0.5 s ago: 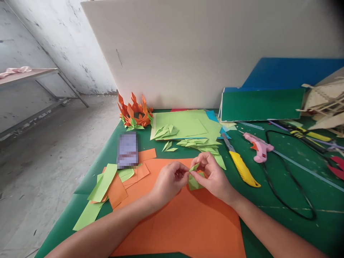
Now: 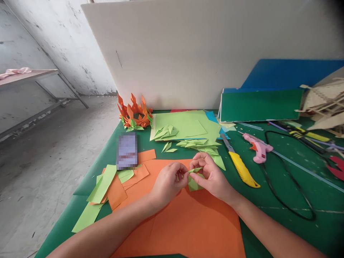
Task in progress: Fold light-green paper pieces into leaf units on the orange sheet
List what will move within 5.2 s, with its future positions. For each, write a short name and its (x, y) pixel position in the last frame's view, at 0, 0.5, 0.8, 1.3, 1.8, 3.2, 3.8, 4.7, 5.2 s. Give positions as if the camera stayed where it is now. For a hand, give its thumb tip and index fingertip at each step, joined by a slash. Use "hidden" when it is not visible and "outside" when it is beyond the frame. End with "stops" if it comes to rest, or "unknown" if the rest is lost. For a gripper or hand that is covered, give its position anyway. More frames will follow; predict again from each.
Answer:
light-green folded paper leaf: (194, 171) (193, 168) (193, 169) (192, 168) (190, 170) (192, 171) (195, 171) (198, 177) (165, 148)
left hand: (186, 174)/(185, 177) (189, 171)/(187, 173) (191, 172)/(187, 174) (193, 171)/(187, 172) (189, 172)/(185, 172) (189, 169)/(187, 175) (192, 167)/(188, 177) (196, 172)/(190, 181) (166, 154)/(166, 151)
right hand: (191, 173)/(194, 163) (193, 168)/(194, 166) (193, 169)/(193, 168) (194, 167)/(195, 167) (193, 173)/(196, 176) (194, 170)/(197, 168) (199, 165)/(195, 164) (200, 171)/(202, 183) (192, 191)/(190, 178)

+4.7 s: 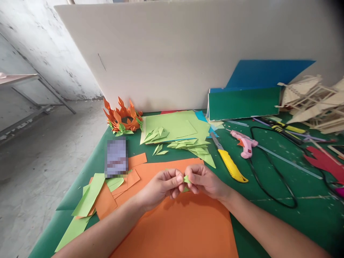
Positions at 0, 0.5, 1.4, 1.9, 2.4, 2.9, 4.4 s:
light-green folded paper leaf: (186, 180) (155, 152) stops
light-green paper piece: (188, 184) (188, 184) (187, 183) (185, 166) (178, 168) (180, 172) (180, 172)
left hand: (185, 175)/(180, 184) (156, 158)/(156, 154) (163, 163)/(168, 154) (172, 168)/(173, 158) (177, 169)/(176, 167) (180, 177)/(177, 174) (179, 174)/(176, 175)
right hand: (189, 173)/(192, 185) (184, 194)/(181, 180) (184, 190)/(183, 182) (186, 166)/(188, 163) (181, 182)/(181, 165) (183, 170)/(182, 169) (183, 168)/(180, 167)

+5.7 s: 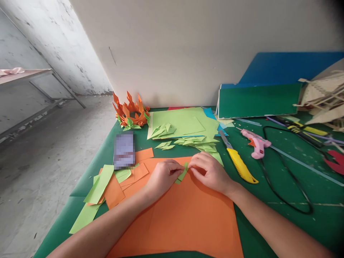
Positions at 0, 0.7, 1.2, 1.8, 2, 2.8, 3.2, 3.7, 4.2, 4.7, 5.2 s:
left hand: (181, 171)/(187, 173) (182, 172)/(184, 181) (177, 173)/(181, 182) (179, 172)/(187, 179) (178, 173)/(186, 179) (178, 170)/(184, 169) (176, 165)/(179, 166) (187, 181)/(185, 174) (177, 172)/(183, 174) (177, 175)/(185, 176) (182, 177)/(185, 177)
right hand: (194, 166)/(189, 170) (194, 169)/(185, 174) (195, 169)/(185, 174) (190, 178)/(183, 182) (191, 174)/(185, 178) (191, 173)/(183, 177) (188, 177)/(179, 173) (189, 174)/(187, 178) (187, 175)/(185, 176) (189, 174)/(191, 177) (190, 173)/(192, 176)

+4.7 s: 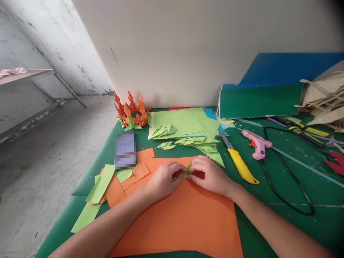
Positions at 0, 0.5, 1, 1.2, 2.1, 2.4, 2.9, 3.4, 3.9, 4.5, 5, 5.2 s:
light-green paper piece: (187, 171) (188, 169) (188, 169) (188, 169) (188, 171) (192, 173) (193, 177) (194, 179) stops
left hand: (178, 175)/(186, 176) (183, 177)/(185, 177) (183, 176)/(187, 177) (184, 177)/(187, 180) (183, 184)/(183, 184) (180, 180)/(178, 185) (183, 182)/(183, 186) (183, 183)/(184, 187) (183, 181)/(186, 185) (180, 182)/(187, 181) stops
right hand: (189, 174)/(192, 177) (191, 173)/(193, 176) (190, 176)/(189, 179) (192, 178)/(188, 180) (193, 168)/(185, 166) (193, 170)/(184, 166) (193, 174)/(183, 167) (192, 168)/(189, 171) (193, 171)/(189, 175) (193, 172)/(188, 175) (194, 173)/(191, 177) (193, 171)/(195, 177)

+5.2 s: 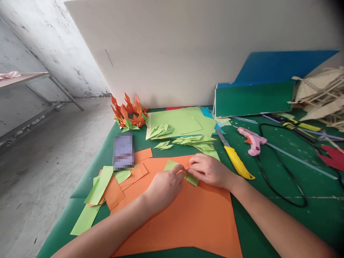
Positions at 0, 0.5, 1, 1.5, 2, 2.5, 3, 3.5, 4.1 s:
light-green paper piece: (191, 178) (191, 178) (191, 179) (191, 178) (191, 179) (191, 179) (191, 179) (191, 177) (188, 169)
right hand: (190, 170)/(193, 176) (189, 169)/(191, 171) (190, 171)/(189, 174) (191, 173)/(190, 176) (192, 173)/(190, 175) (192, 173)/(191, 176) (192, 174)/(194, 177) (193, 175)/(202, 178) (193, 173)/(190, 177)

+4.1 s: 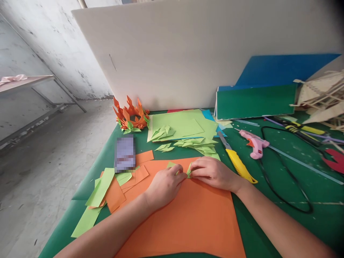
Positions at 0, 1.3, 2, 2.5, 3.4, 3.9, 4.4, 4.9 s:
left hand: (179, 179)/(186, 179) (179, 180)/(186, 184) (181, 182)/(186, 186) (182, 181)/(189, 185) (178, 179)/(190, 178) (178, 179)/(190, 175) (181, 182)/(191, 173) (179, 180)/(191, 176)
right hand: (194, 175)/(191, 180) (193, 173)/(194, 175) (194, 171)/(194, 173) (197, 172)/(191, 179) stops

